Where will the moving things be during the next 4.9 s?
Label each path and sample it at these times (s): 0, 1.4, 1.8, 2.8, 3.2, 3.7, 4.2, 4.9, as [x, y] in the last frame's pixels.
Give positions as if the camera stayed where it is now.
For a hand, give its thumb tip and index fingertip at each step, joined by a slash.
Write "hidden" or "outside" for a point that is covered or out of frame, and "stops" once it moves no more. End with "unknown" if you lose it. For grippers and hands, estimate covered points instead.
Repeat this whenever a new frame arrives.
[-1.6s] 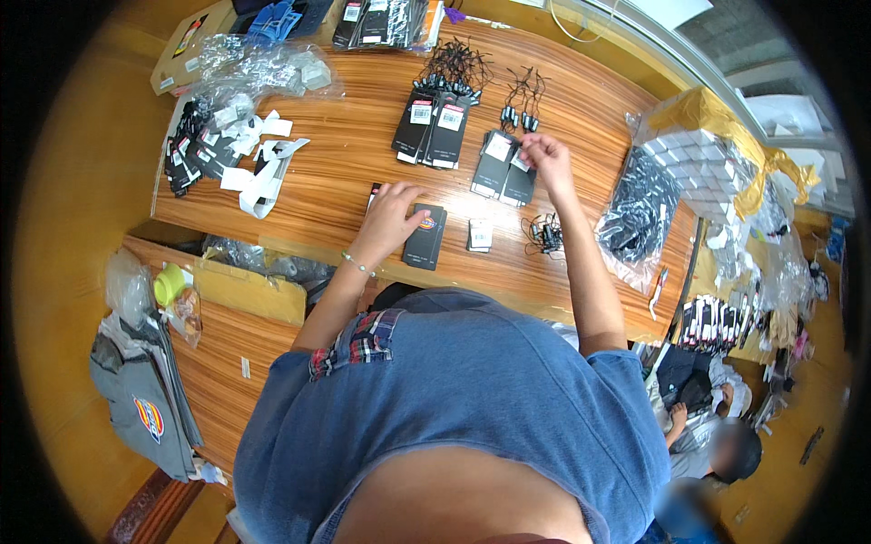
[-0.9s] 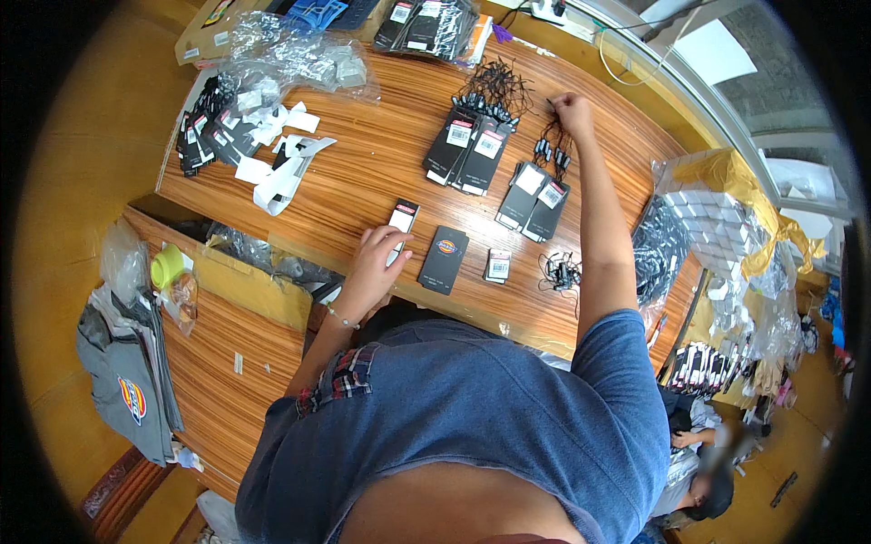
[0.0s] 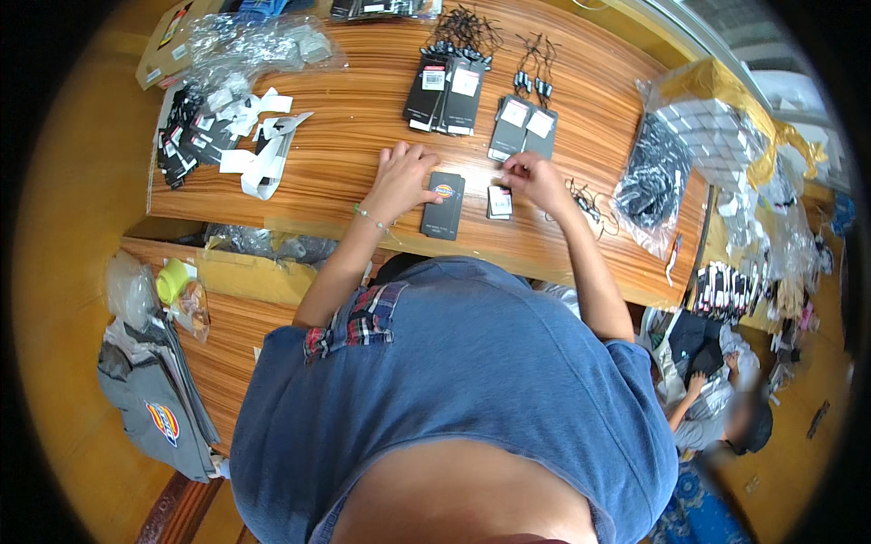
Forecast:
black logo hang tag: [442, 205] [494, 214] [540, 222] [488, 192] [491, 164] [494, 166] [502, 156] [504, 168]
small barcode tag: [499, 201] [506, 206] [552, 225] [496, 191] [499, 169] [503, 165] hidden hidden
black cord with plastic seal: hidden [594, 214] [592, 214] [589, 188] [522, 210] [512, 167] [509, 163] [518, 170]
left hand: [437, 197]/[438, 161] [494, 199]/[501, 182] [539, 217]/[549, 216] [488, 176]/[495, 164] [490, 154]/[491, 136] [497, 161]/[495, 144] [500, 161]/[501, 154] [492, 181]/[500, 168]
right hand: [503, 181]/[508, 172] [603, 217]/[607, 215] [595, 218]/[594, 198] [614, 181]/[605, 174] [518, 175]/[509, 177] [513, 167]/[511, 167] [513, 162]/[509, 172] [512, 172]/[517, 167]

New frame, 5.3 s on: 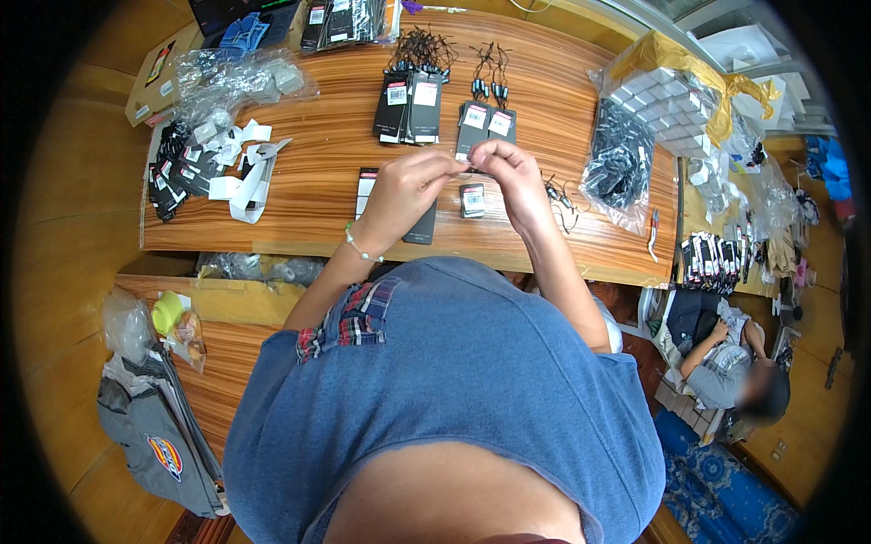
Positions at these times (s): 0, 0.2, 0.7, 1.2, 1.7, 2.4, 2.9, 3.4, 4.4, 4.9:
black logo hang tag: [460, 170] [451, 183] [474, 178] [435, 181] [460, 205] [446, 200] [451, 199] [449, 180] [433, 189] [459, 162]
narrow black and white tag: [366, 193] [366, 193] [368, 201] [405, 179] [443, 160] [446, 159] [448, 151] [396, 147] [436, 178] hidden
black cord with plastic seal: [475, 169] [486, 150] [490, 156] [442, 163] [454, 173] [457, 165] [459, 167] [478, 142] [452, 159] [444, 154]
left hand: [450, 175]/[460, 163] [446, 183]/[454, 163] [374, 201]/[371, 166] [404, 162]/[401, 149] [440, 170]/[443, 152] [443, 170]/[448, 150] [436, 168]/[447, 153] [429, 170]/[437, 162] [444, 160]/[437, 146] [441, 162]/[433, 148]
right hand: [480, 155]/[475, 159] [513, 124]/[506, 126] [503, 140]/[498, 134] [443, 164]/[446, 153] [458, 162]/[464, 152] [463, 155]/[471, 149] [463, 153]/[454, 139] [537, 108]/[526, 109] [537, 103]/[524, 101] [478, 143]/[471, 130]

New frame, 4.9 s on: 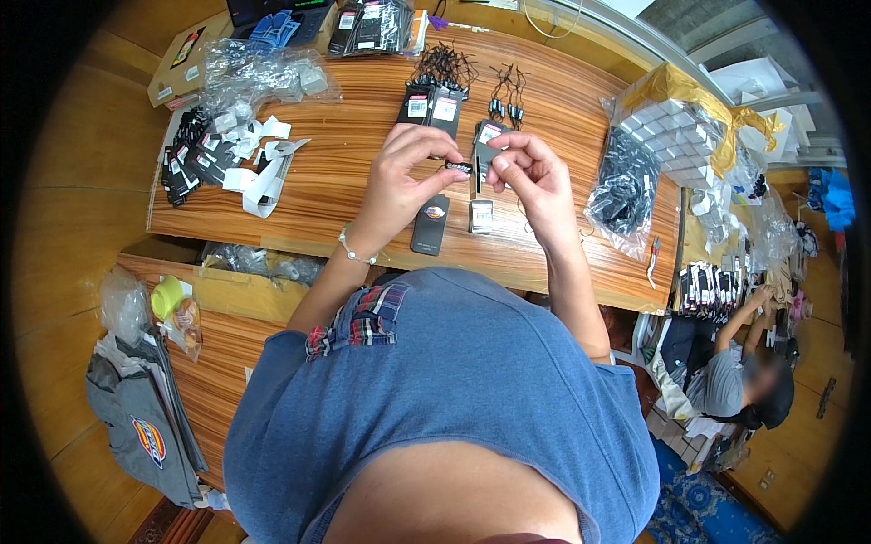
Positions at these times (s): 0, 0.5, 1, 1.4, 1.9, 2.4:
black logo hang tag: [476, 175] [466, 176] [444, 208] [445, 205] [468, 181] [490, 181]
narrow black and white tag: hidden hidden hidden [453, 196] [462, 176] hidden
black cord with plastic seal: [463, 167] [464, 169] [472, 187] [482, 176] [495, 158] [490, 158]
left hand: [459, 174]/[453, 160] [461, 179]/[460, 162] [468, 194]/[468, 178] [474, 191]/[480, 152] [490, 213]/[489, 156] [493, 192]/[495, 157]
right hand: [497, 159]/[490, 146] [484, 169]/[489, 162] [478, 189]/[480, 181] [487, 180]/[484, 176] [500, 165]/[496, 161] [493, 169]/[494, 165]

